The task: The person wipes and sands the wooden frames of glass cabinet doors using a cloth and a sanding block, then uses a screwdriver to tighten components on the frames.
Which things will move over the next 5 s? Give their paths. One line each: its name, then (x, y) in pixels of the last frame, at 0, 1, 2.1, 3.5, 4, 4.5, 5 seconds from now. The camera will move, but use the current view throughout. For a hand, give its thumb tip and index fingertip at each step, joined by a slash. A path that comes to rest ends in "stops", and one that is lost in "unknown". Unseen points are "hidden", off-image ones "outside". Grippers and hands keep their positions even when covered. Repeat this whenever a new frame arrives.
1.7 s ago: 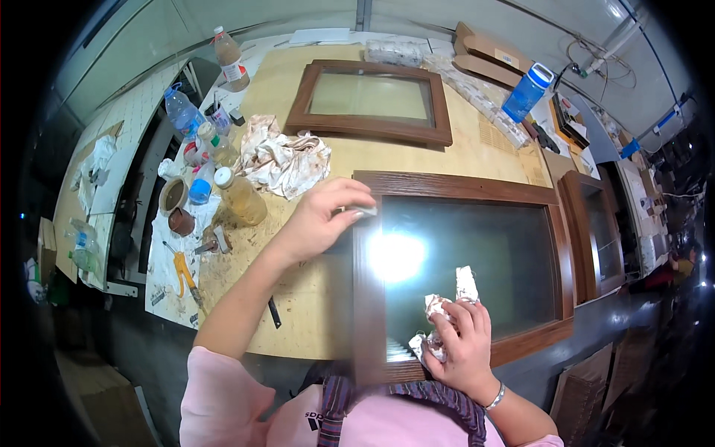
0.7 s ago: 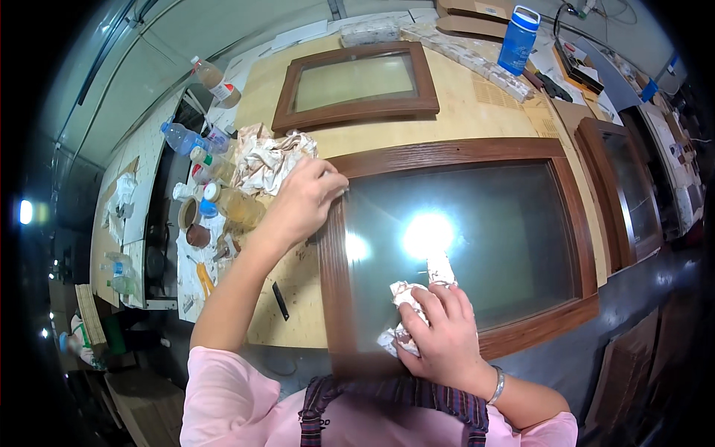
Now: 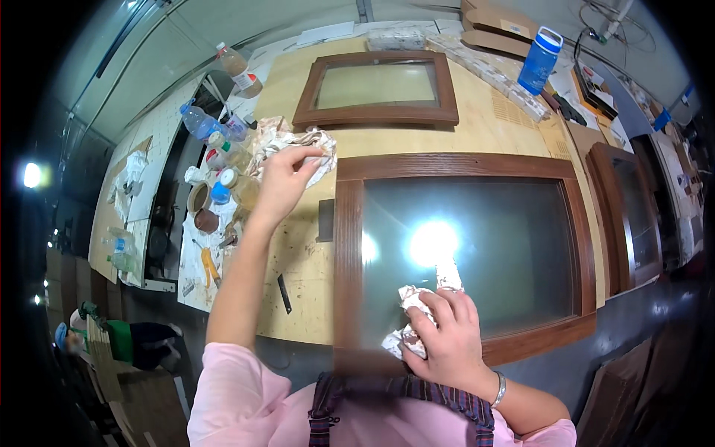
small stained white cloth: (418, 311) (434, 308) (421, 308) (327, 279) (360, 201) (359, 176) (369, 225)
small folded sandpaper piece: (318, 154) (338, 254) (337, 371) (445, 308) (437, 303) (427, 302) (430, 303)
left hand: (316, 164)/(319, 153) (336, 259)/(343, 249) (332, 374)/(337, 361) (325, 296)/(306, 260) (359, 210)/(361, 193) (362, 165)/(371, 154) (371, 222)/(364, 198)
right hand: (409, 344)/(413, 312) (420, 336)/(423, 309) (415, 328)/(418, 306) (446, 310)/(453, 301) (435, 312)/(443, 309) (423, 316)/(434, 309) (425, 313)/(437, 309)

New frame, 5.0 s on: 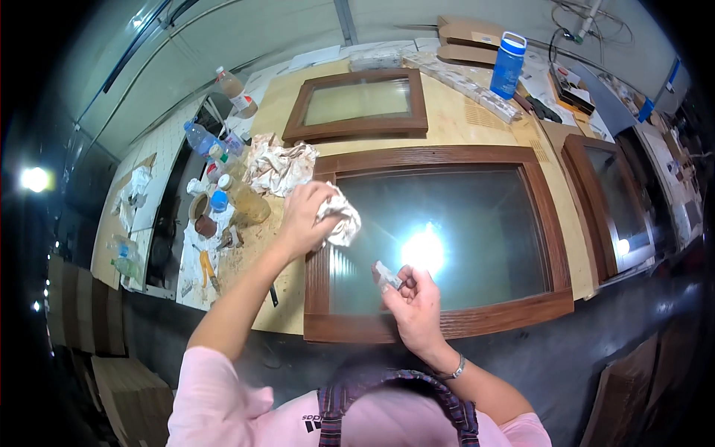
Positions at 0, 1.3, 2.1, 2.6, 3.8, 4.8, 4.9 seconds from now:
small stained white cloth: (338, 217) (295, 325) (295, 291) (292, 314) (240, 289) stops
small folded sandpaper piece: (387, 276) (399, 279) (398, 265) (391, 267) (408, 269) (398, 276) (403, 281)
dark rectangular sanding block: (315, 216) (315, 216) (315, 216) (315, 216) (320, 208) (296, 229) (305, 296)
left hand: (338, 212)/(332, 192) (297, 316)/(300, 300) (317, 282)/(308, 276) (314, 290)/(310, 293) (325, 222)/(317, 199) (295, 251)/(306, 219) (297, 317)/(323, 295)
right hand: (382, 285)/(394, 283) (398, 277)/(408, 276) (401, 273)/(412, 270) (391, 274)/(405, 273) (406, 277)/(418, 278) (399, 283)/(410, 284) (403, 289)/(415, 290)

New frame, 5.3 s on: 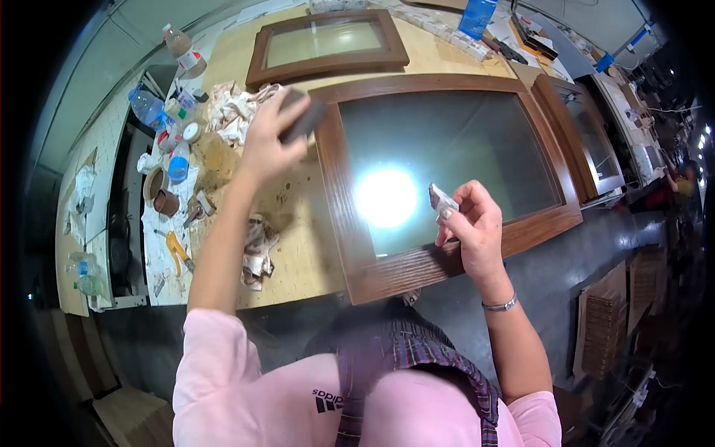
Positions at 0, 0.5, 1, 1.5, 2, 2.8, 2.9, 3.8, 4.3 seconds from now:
small stained white cloth: (257, 250) (257, 250) (257, 250) (257, 250) (257, 250) (245, 216) (262, 186) (296, 184) (296, 184)
dark rectangular sanding block: (299, 115) (333, 318) (290, 251) (285, 224) stops
thin dark scraper blade: (263, 251) (263, 251) (263, 251) (263, 251) (263, 251) (263, 251) (263, 251) (317, 149) (330, 219)
left hand: (297, 140)/(304, 98) (321, 345)/(342, 318) (297, 270)/(296, 237) (346, 231)/(329, 230) (345, 230)/(335, 229) (239, 211)/(227, 194) (251, 205)/(237, 189) (314, 157)/(314, 146) (320, 222)/(321, 219)

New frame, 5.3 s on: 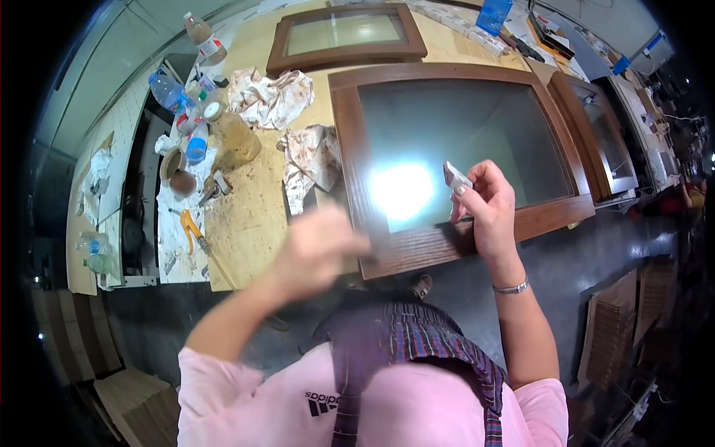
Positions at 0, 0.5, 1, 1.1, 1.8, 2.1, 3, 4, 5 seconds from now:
small folded sandpaper piece: (456, 178) (454, 176) (455, 176) (456, 177) (457, 180) (459, 182) (467, 187) (469, 190) (463, 184)
thin dark scraper blade: (366, 253) (373, 258) (350, 242) (349, 241) (318, 140) (316, 110) hidden hidden (259, 182)
left hand: (346, 246)/(362, 245) (353, 263)/(365, 261) (374, 257)/(352, 244) (370, 256)/(352, 244) (339, 150)/(329, 148) (320, 118)/(327, 121) (340, 135)/(346, 130) (356, 193)/(371, 192) (264, 181)/(259, 172)
right hand: (460, 183)/(468, 185) (458, 187)/(468, 187) (458, 187)/(468, 188) (459, 188)/(469, 188) (459, 189)/(473, 190) (459, 189)/(473, 191) (469, 193)/(477, 191) (470, 198)/(479, 192) (465, 192)/(472, 188)

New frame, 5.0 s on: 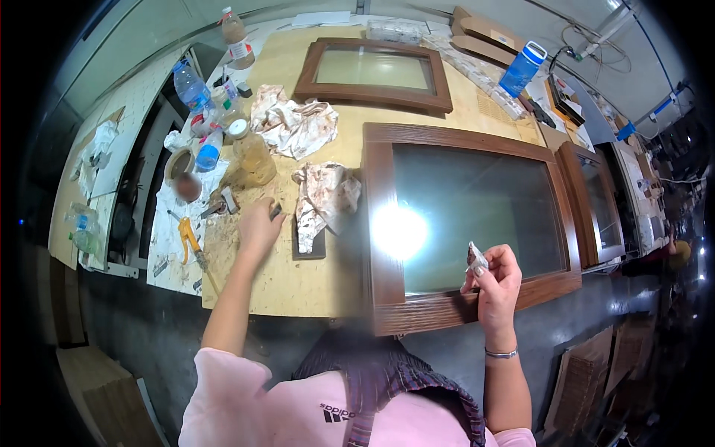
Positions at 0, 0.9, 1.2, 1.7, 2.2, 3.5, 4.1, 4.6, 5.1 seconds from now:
small stained white cloth: (324, 197) (324, 197) (314, 197) (316, 206) (500, 242) (503, 240) (494, 234) (480, 248) (481, 251)
small folded sandpaper piece: (476, 257) (413, 278) (250, 230) (250, 245) (364, 212) (366, 283) (343, 321) (381, 261) (389, 219)
left hand: (277, 209)/(274, 198) (395, 286)/(416, 255) (235, 243)/(251, 214) (241, 254)/(253, 231) (350, 221)/(380, 218) (365, 286)/(377, 268) (339, 328)/(350, 309) (364, 271)/(397, 270) (368, 221)/(399, 233)
right hand: (477, 265)/(484, 261) (424, 298)/(405, 306) (337, 222)/(313, 194) (311, 169)/(309, 169) (494, 280)/(511, 284) (501, 267)/(500, 248) (492, 267)/(495, 248) (474, 266)/(484, 274) (477, 269)/(486, 279)

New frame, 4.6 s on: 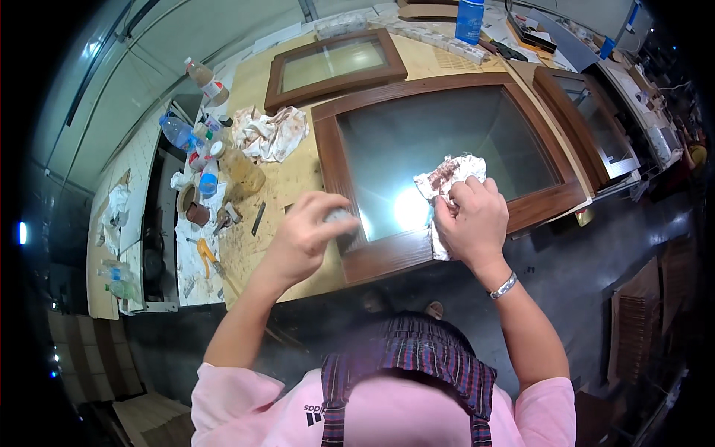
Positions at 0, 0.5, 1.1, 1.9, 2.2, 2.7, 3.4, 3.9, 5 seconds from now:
small stained white cloth: (449, 184) (456, 175) (455, 170) (453, 180) (449, 181) (352, 290) (363, 203) (352, 288) (345, 113)
small folded sandpaper piece: (338, 217) (341, 180) (324, 120) (346, 171) (326, 111) (365, 207) (426, 206) (421, 197) (406, 198)
left hand: (327, 230)/(354, 220) (324, 187)/(352, 188) (312, 131)/(334, 127) (328, 186)/(352, 185) (322, 111)/(333, 106) (345, 199)/(369, 186) (361, 224)/(378, 197) (334, 291)/(355, 286) (347, 115)/(337, 110)
right hand: (441, 200)/(454, 206) (444, 203)/(457, 210) (443, 204)/(456, 211) (443, 201)/(456, 207) (440, 199)/(454, 207) (363, 232)/(356, 200) (415, 225)/(434, 221) (408, 216)/(426, 215) (397, 218)/(405, 208)

